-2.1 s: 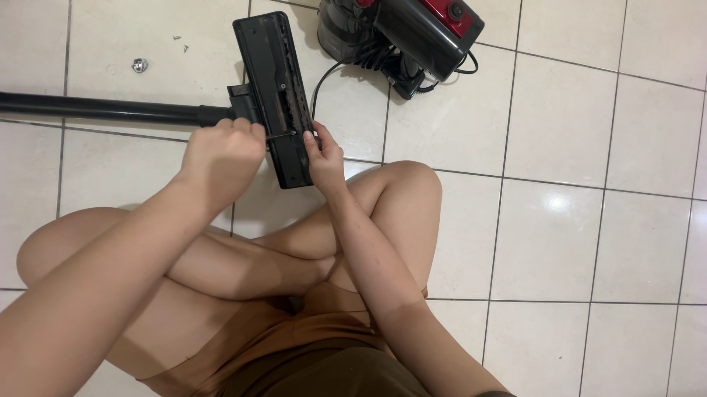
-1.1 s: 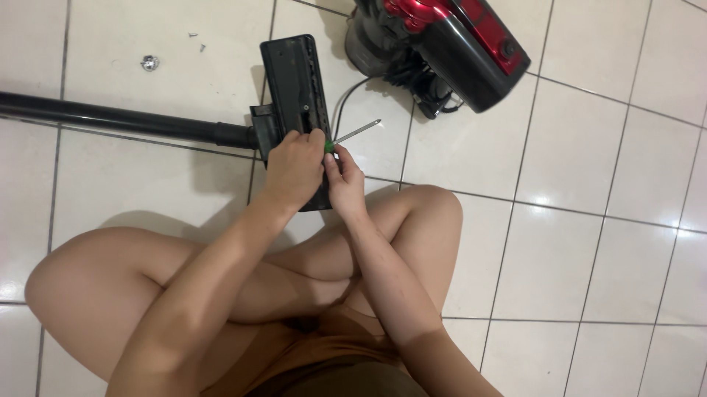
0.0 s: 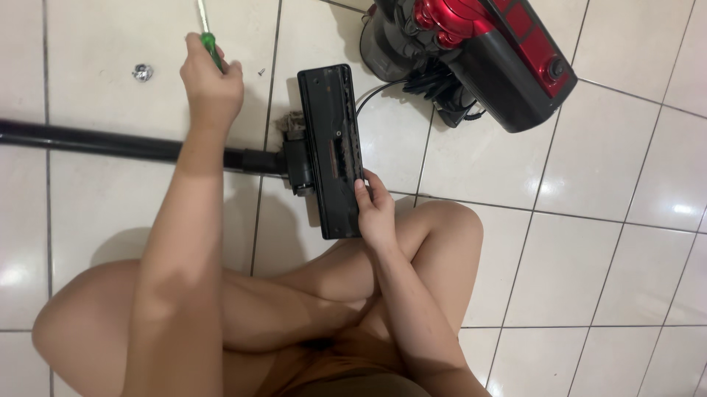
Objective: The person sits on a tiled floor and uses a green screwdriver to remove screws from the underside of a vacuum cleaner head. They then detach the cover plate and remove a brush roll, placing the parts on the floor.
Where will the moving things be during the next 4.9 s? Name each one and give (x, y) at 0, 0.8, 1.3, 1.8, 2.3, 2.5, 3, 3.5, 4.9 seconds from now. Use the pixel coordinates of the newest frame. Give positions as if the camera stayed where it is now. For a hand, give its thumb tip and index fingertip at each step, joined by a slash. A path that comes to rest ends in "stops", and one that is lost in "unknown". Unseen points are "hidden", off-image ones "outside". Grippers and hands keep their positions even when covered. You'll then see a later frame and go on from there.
green-handled screwdriver: (208, 40) (331, 194) (339, 190) (321, 175) (328, 175) (331, 174) (334, 176) (337, 177) (292, 168)
left hand: (233, 61)/(216, 54) (319, 202)/(316, 207) (314, 211)/(322, 212) (319, 182)/(300, 197) (318, 202)/(318, 195) (327, 176)/(306, 190) (315, 190)/(313, 184) (309, 204)/(307, 206) (289, 157)/(261, 177)
right hand: (359, 181)/(357, 170) (360, 190)/(358, 171) (359, 194)/(357, 174) (360, 198)/(364, 176) (363, 197)/(366, 175) (368, 198)/(373, 176) (361, 195)/(365, 173) (362, 192)/(362, 170) (356, 193)/(359, 172)

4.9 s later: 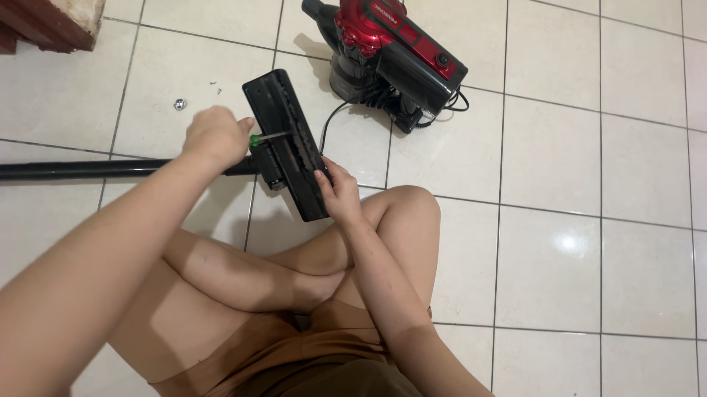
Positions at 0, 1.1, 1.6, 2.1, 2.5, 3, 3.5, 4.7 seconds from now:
green-handled screwdriver: (261, 139) (274, 131) (278, 132) (279, 130) (280, 132) (282, 135) hidden (283, 132)
left hand: (256, 128)/(239, 147) (270, 129)/(251, 121) (276, 134)/(264, 125) (260, 137)/(263, 133) (261, 138)/(268, 135) (280, 137)/(267, 101) (285, 129)/(268, 119) (283, 145)/(273, 138)

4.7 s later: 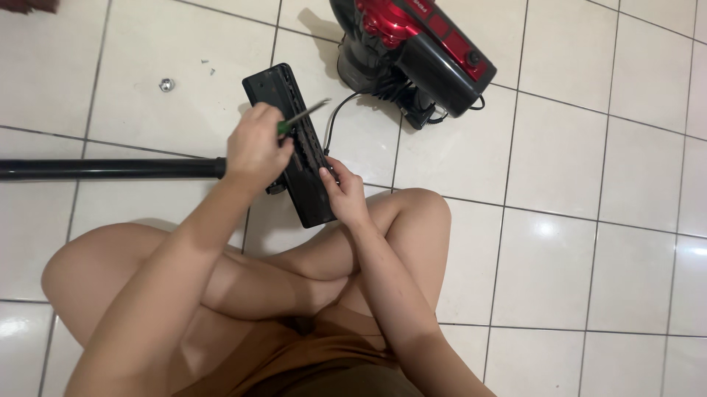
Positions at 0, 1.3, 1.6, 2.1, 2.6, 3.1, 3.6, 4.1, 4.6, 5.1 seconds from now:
green-handled screwdriver: (289, 124) (243, 117) (237, 128) (245, 144) (257, 144) stops
black vacuum head with tube: (291, 146) (298, 133) (284, 139) (288, 152) (283, 148) (286, 148) (287, 149) (287, 150) (288, 150) (293, 149)
black cover plate: (298, 143) (311, 139) (302, 146) (304, 155) (298, 152) (301, 154) (301, 156) (301, 157) (313, 151) (331, 140)
left hand: (289, 138)/(278, 130) (259, 130)/(251, 132) (257, 149)/(248, 155) (260, 162)/(253, 167) (285, 164)/(264, 172) (288, 168)/(264, 171) stops
right hand: (322, 169)/(323, 157) (335, 161)/(334, 156) (327, 171)/(326, 165) (323, 173)/(326, 169) (311, 181)/(321, 176) (307, 188)/(319, 181) (306, 193)/(320, 181) (306, 192)/(320, 183) (322, 184)/(331, 180) (338, 176)/(344, 173)

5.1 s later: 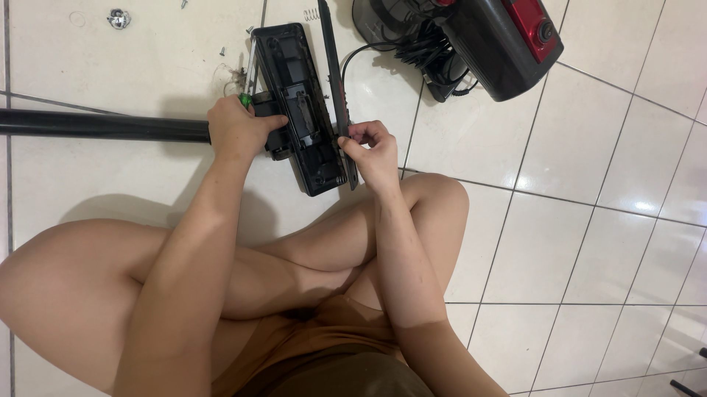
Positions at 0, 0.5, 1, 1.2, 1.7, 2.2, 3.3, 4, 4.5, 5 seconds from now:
green-handled screwdriver: (247, 94) (245, 94) (244, 95) (203, 75) (188, 76) (195, 76) stops
black cover plate: (338, 90) (346, 85) (368, 81) (379, 75) (372, 78) (372, 71) (339, 89) (339, 82) stops
left hand: (284, 123)/(253, 127) (284, 122)/(254, 126) (284, 121)/(251, 127) (238, 82)/(217, 104) (187, 94)/(171, 84) (272, 63)/(263, 53) (324, 88)/(321, 68) (314, 84)/(311, 76) (237, 56)/(235, 49) (235, 60)/(241, 57)
right hand: (343, 139)/(349, 134) (352, 137)/(358, 133) (373, 130)/(381, 125) (386, 125)/(392, 118) (389, 118)/(384, 113) (396, 115)/(384, 111) (379, 128)/(364, 127) (374, 127)/(362, 124) stops

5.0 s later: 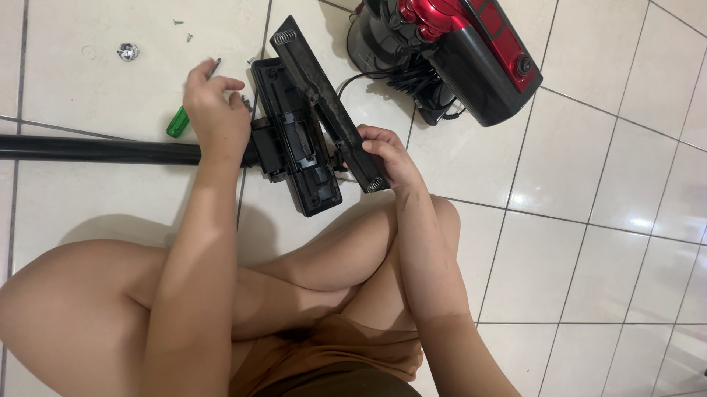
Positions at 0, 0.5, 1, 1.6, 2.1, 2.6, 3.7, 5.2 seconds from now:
black cover plate: (329, 105) (325, 108) (344, 93) (340, 104) stops
left hand: (230, 88)/(236, 85) (238, 84)/(241, 77) (264, 88)/(260, 85) (277, 114)/(276, 106) (275, 111)/(270, 104) (277, 112)/(272, 104) (280, 114)/(272, 106) (309, 120)/(308, 122)
right hand: (365, 146)/(353, 142) (362, 146)/(348, 146) (367, 132)/(357, 129) (351, 142)/(359, 131) (329, 144)/(338, 129) (323, 152)/(327, 139) (320, 142)/(323, 143) (319, 141)/(332, 130)

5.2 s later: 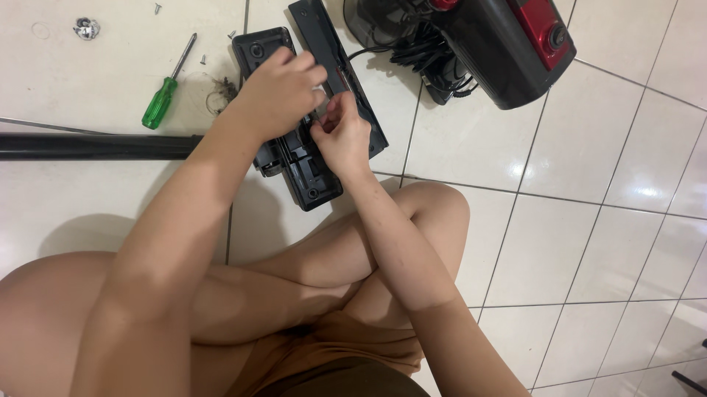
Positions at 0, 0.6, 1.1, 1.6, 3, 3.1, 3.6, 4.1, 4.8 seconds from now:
black vacuum head with tube: (288, 124) (284, 124) (280, 121) (281, 117) (274, 113) (275, 113) (278, 115) (276, 112) (275, 110)
left hand: (306, 101)/(304, 102) (303, 110)/(297, 114) (304, 109)/(298, 112) (310, 120)/(304, 122) (309, 128)/(302, 131) (310, 127)/(304, 129) (282, 103)/(289, 95) (244, 124)/(231, 109) (243, 124)/(233, 112)
right hand: (317, 123)/(331, 111) (308, 138)/(324, 123) (306, 135)/(320, 130) (311, 141)/(328, 129) (320, 151)/(328, 143) (321, 152)/(328, 145) (320, 151)/(323, 140) (290, 160)/(297, 160) (293, 156)/(298, 159)

